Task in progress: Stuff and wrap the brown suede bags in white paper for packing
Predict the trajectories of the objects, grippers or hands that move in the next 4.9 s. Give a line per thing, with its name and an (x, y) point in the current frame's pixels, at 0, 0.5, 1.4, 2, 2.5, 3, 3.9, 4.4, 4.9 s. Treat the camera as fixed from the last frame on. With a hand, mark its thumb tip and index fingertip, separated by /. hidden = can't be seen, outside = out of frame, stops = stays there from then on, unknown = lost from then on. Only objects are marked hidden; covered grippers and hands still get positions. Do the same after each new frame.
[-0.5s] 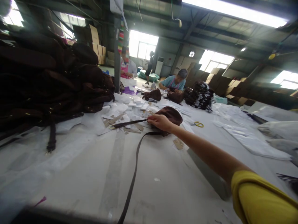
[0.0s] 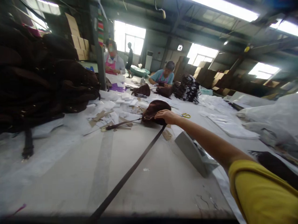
brown suede bucket bag with long strap: (156, 112) (157, 122) (163, 122) (164, 123) (163, 123) (163, 122) (163, 121) (159, 121) (161, 122)
thin white paper strap sleeve: hidden hidden outside (128, 178) (138, 159) (145, 149) (146, 142) (144, 142) (138, 153)
right hand: (162, 119)/(153, 120) (126, 209)/(113, 199) (123, 188)/(107, 191) (136, 165)/(120, 160) (144, 153)/(133, 147) (149, 145)/(143, 138) (161, 135)/(156, 132) (158, 136)/(159, 129) (152, 150)/(148, 143)

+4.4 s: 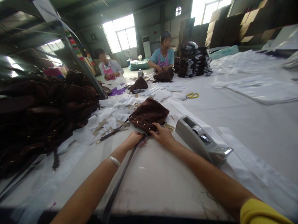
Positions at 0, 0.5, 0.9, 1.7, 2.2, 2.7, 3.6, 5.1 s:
brown suede bucket bag with long strap: (150, 115) (150, 116) (151, 115) (138, 123) (133, 126) (139, 121) (139, 120) (143, 120)
thin white paper strap sleeve: (139, 141) (131, 154) (125, 174) (93, 194) (121, 191) (139, 165) (144, 172) outside
left hand: (147, 132)/(147, 139) (149, 131)/(149, 135) (141, 148)/(142, 149) outside (97, 214)/(105, 209) (113, 170)/(118, 167) (133, 170)/(136, 162) (58, 200)/(70, 194)
right hand: (151, 131)/(152, 124) (142, 148)/(138, 142) (145, 145)/(142, 144) (142, 150)/(134, 143) (138, 185)/(145, 184) (164, 173)/(157, 154) (146, 172)/(142, 167) (165, 190)/(150, 177)

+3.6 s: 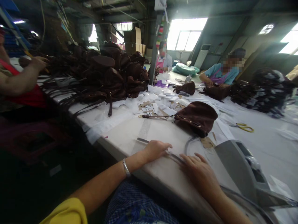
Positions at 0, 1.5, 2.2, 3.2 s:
brown suede bucket bag with long strap: (197, 118) (203, 120) (204, 119) (200, 119)
thin white paper strap sleeve: (179, 160) (157, 206) (164, 221) (155, 209)
left hand: (168, 152)/(172, 148) (125, 135)/(128, 137) (154, 129)/(153, 127) (168, 140)/(170, 140)
right hand: (182, 161)/(179, 155) (206, 183)/(194, 166) (161, 164)/(161, 150) (177, 148)/(175, 139)

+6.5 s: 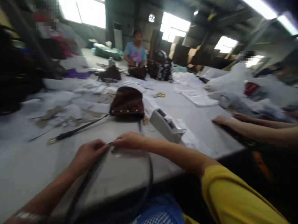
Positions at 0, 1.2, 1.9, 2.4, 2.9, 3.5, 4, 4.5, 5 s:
thin white paper strap sleeve: (128, 213) outside (123, 223) outside outside outside (120, 221) (122, 201) (122, 192)
right hand: (116, 149)/(111, 149) (117, 149)/(111, 148) (119, 150)/(117, 151) (121, 149)/(115, 150) (117, 153)/(118, 152) (121, 153)/(114, 155) (112, 154)/(114, 152) (117, 150)/(119, 149) (120, 150)/(119, 151)

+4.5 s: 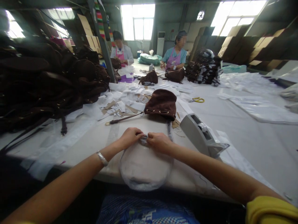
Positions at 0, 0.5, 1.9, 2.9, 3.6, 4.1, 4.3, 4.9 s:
brown suede bucket bag with long strap: (161, 105) (160, 104) (160, 105) (161, 105) (161, 105) (162, 107) (162, 108) (163, 113)
thin white paper strap sleeve: (144, 185) (145, 178) (145, 164) (148, 149) (147, 147) (148, 144) stops
left hand: (144, 135)/(144, 136) (144, 138)/(147, 136) (143, 140)/(146, 138) (146, 141)/(146, 137) (147, 140)/(150, 137) (151, 138)/(153, 135) (148, 139)/(150, 134) (152, 137)/(155, 131)
right hand: (147, 143)/(148, 142) (149, 143)/(148, 143) (149, 147)/(147, 147) (147, 150)/(149, 149) (150, 150)/(152, 149) (151, 151)/(153, 149) (149, 151)/(152, 148) (155, 146)/(156, 148)

